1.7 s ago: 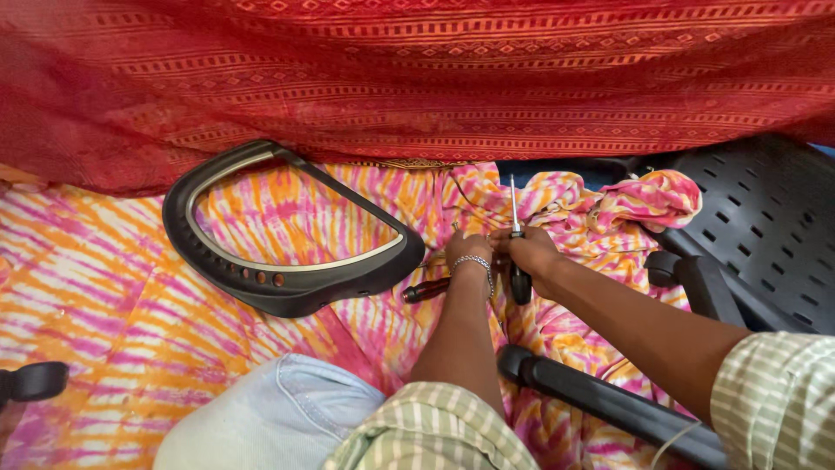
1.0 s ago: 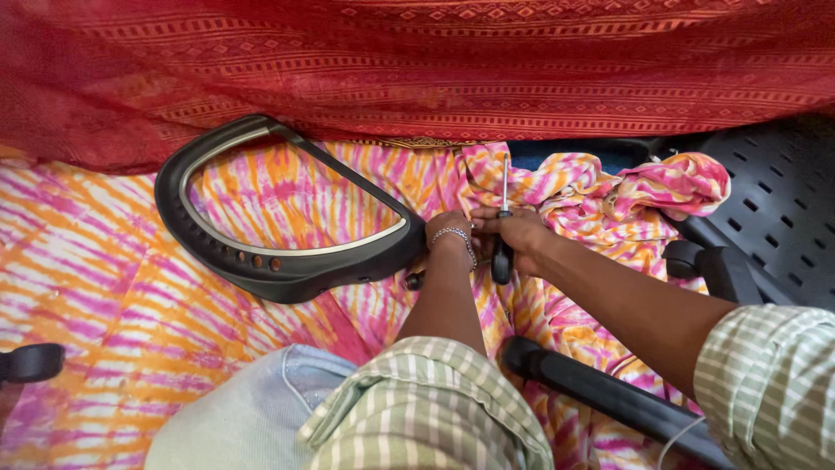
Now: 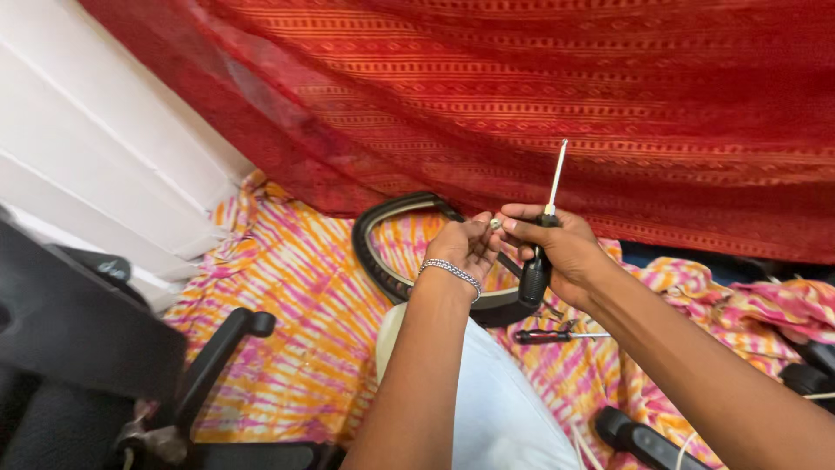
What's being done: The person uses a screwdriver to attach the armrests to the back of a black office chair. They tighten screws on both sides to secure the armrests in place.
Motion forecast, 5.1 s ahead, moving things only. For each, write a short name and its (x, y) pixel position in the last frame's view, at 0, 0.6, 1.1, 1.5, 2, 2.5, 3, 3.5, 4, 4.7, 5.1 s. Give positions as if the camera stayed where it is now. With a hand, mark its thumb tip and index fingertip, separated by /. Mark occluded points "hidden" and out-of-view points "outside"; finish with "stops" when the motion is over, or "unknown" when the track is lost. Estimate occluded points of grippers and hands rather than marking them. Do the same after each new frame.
black-handled screwdriver: (547, 230) (273, 256) outside hidden hidden hidden hidden hidden hidden hidden hidden
small silver screw: (494, 223) (211, 262) outside hidden hidden hidden hidden hidden hidden hidden hidden
black office chair: (85, 366) (85, 366) (85, 366) outside outside outside outside outside outside outside outside
left hand: (479, 221)/(486, 217) (210, 247)/(228, 225) outside unknown
right hand: (511, 222)/(507, 213) (187, 290)/(190, 255) outside unknown

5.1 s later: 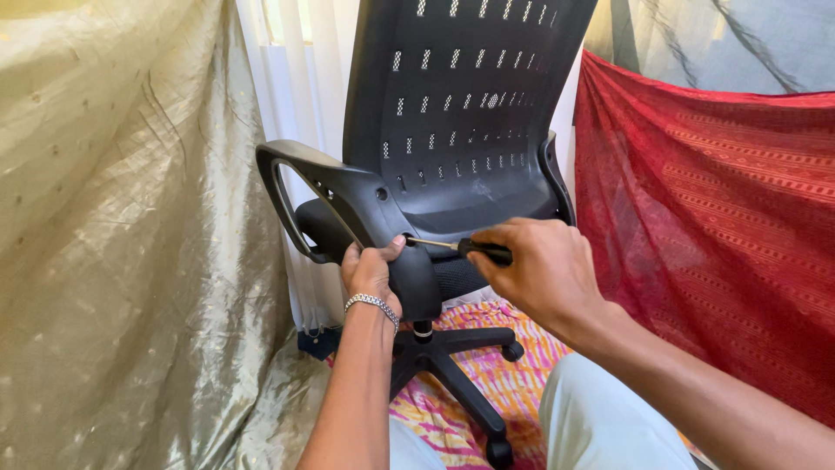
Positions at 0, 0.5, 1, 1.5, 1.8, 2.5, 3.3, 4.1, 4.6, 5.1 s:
black-handled screwdriver: (470, 248) (471, 256) (475, 258) (465, 257) (449, 256) (465, 238) (446, 255) (454, 237) (445, 258) (444, 257)
black office chair: (450, 196) (449, 196) (445, 189) (440, 192) (443, 183) (440, 180) stops
left hand: (401, 240)/(382, 230) (401, 239)/(383, 228) (400, 236)/(381, 228) (404, 206)/(369, 232) (402, 207)/(367, 234) (400, 199)/(374, 213) (387, 204)/(372, 220) (388, 196)/(376, 208) (387, 203)/(373, 222) (385, 198)/(373, 209)
right hand: (477, 260)/(480, 241) (488, 272)/(490, 248) (477, 251)/(480, 262) (473, 278)/(461, 244) (463, 269)/(468, 281) (488, 251)/(477, 227) (458, 272)/(444, 253) (478, 250)/(455, 227) (464, 272)/(435, 243) (444, 268)/(428, 254)

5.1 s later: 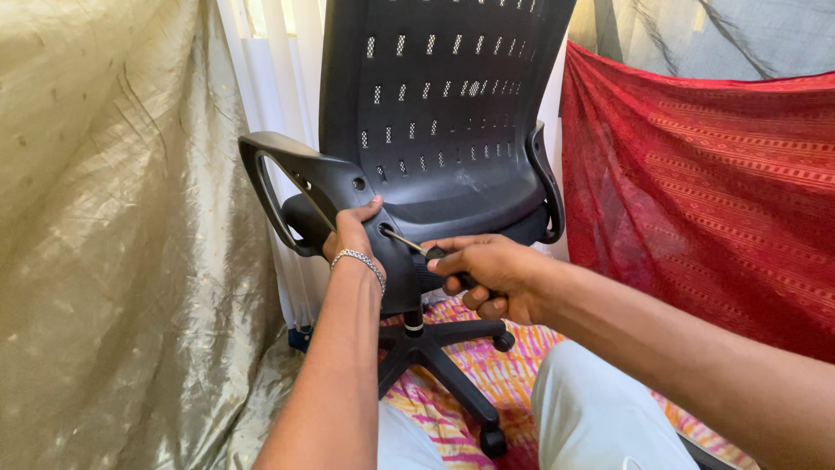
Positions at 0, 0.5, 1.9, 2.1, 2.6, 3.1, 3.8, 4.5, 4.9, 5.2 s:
black-handled screwdriver: (438, 256) (438, 243) (482, 235) (499, 225) (485, 231) (461, 232) (393, 220) (425, 207) (361, 157) (380, 123)
black office chair: (428, 183) (428, 179) (413, 194) (398, 198) (394, 203) (412, 208) (417, 190) (448, 211) (429, 160) (427, 126)
left hand: (379, 201)/(368, 213) (379, 200)/(360, 214) (323, 215)/(260, 201) (328, 210)/(304, 194) (392, 256)/(377, 215) (345, 233)/(316, 246) (391, 244)/(397, 240) (337, 208)/(277, 198) (333, 218)/(274, 212) (349, 210)/(335, 203)
right hand: (438, 267)/(423, 254) (451, 259)/(441, 236) (455, 240)/(478, 254) (470, 222)/(482, 233) (483, 245)/(490, 223) (436, 230)/(447, 233) (362, 223)/(371, 221) (391, 208)/(385, 204) (334, 158)/(340, 129) (332, 107)/(342, 147)

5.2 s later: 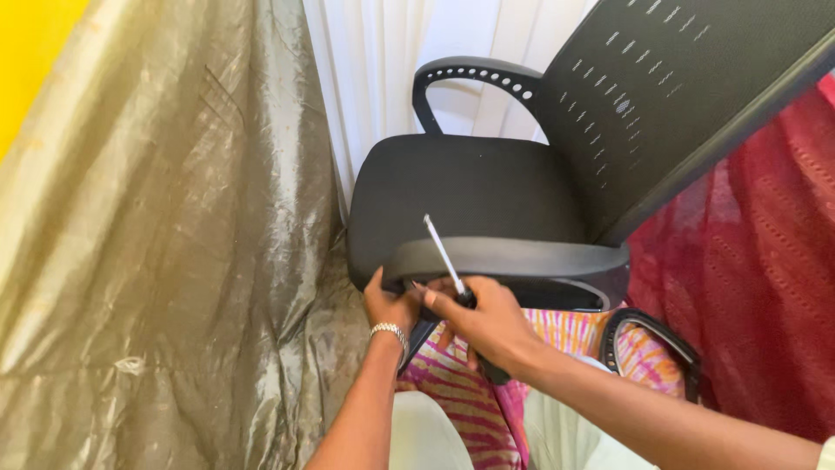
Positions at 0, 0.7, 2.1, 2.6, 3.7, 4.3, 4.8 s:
black-handled screwdriver: (466, 299) (654, 325) outside outside outside outside outside
black office chair: (515, 202) (549, 193) (607, 156) (611, 142) (560, 109) (542, 110) (542, 110)
left hand: (422, 285)/(411, 267) (579, 386)/(526, 341) outside outside outside outside outside
right hand: (426, 296)/(428, 296) (611, 323)/(625, 336) outside outside outside outside outside

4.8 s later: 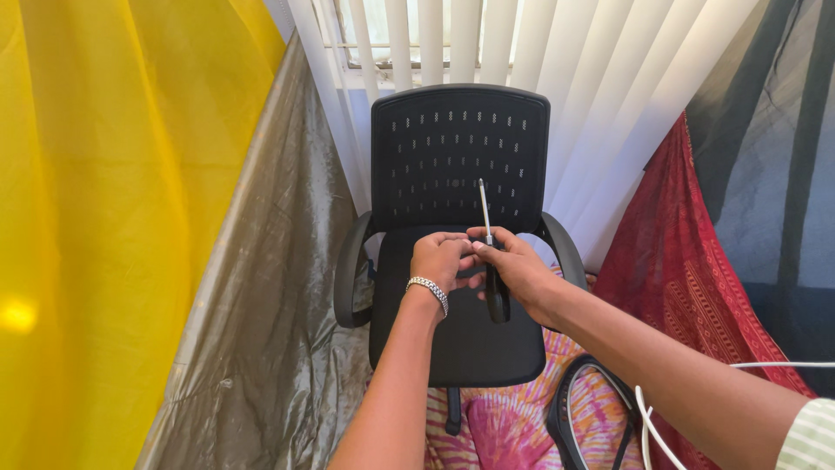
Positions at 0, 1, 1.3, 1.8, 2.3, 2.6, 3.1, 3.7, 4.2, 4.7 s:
black-handled screwdriver: (491, 251) (476, 294) (472, 294) (490, 273) (509, 255) (528, 218) (537, 151) (527, 81) (530, 82) (521, 89)
black office chair: (457, 242) (457, 242) (457, 242) (457, 242) (457, 242) (457, 242) (457, 242) (467, 213) (470, 214) (461, 212)
left hand: (465, 243)/(469, 238) (460, 268)/(464, 268) (462, 266)/(456, 273) (480, 247)/(477, 246) (498, 234)/(494, 237) (518, 197)/(514, 202) (526, 141)/(523, 146) (443, 97)/(425, 61) (441, 96)/(424, 67) (423, 107)/(409, 68)
right hand: (477, 242)/(467, 237) (451, 308)/(447, 298) (459, 318)/(447, 308) (479, 289)/(472, 290) (493, 273)/(494, 275) (520, 232)/(510, 232) (530, 161)/(524, 139) (522, 90)/(520, 57) (522, 91)/(522, 61) (516, 100)/(513, 61)

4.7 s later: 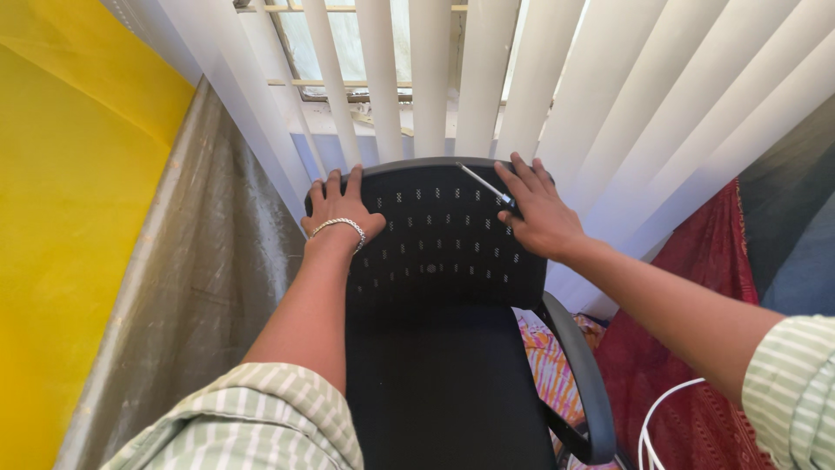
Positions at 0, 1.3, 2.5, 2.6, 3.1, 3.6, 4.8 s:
black-handled screwdriver: (509, 204) outside outside outside outside outside outside
black office chair: (437, 313) (433, 429) outside outside outside outside outside
left hand: (373, 225)/(356, 167) outside outside outside outside outside outside
right hand: (502, 217)/(498, 164) outside outside outside outside outside outside

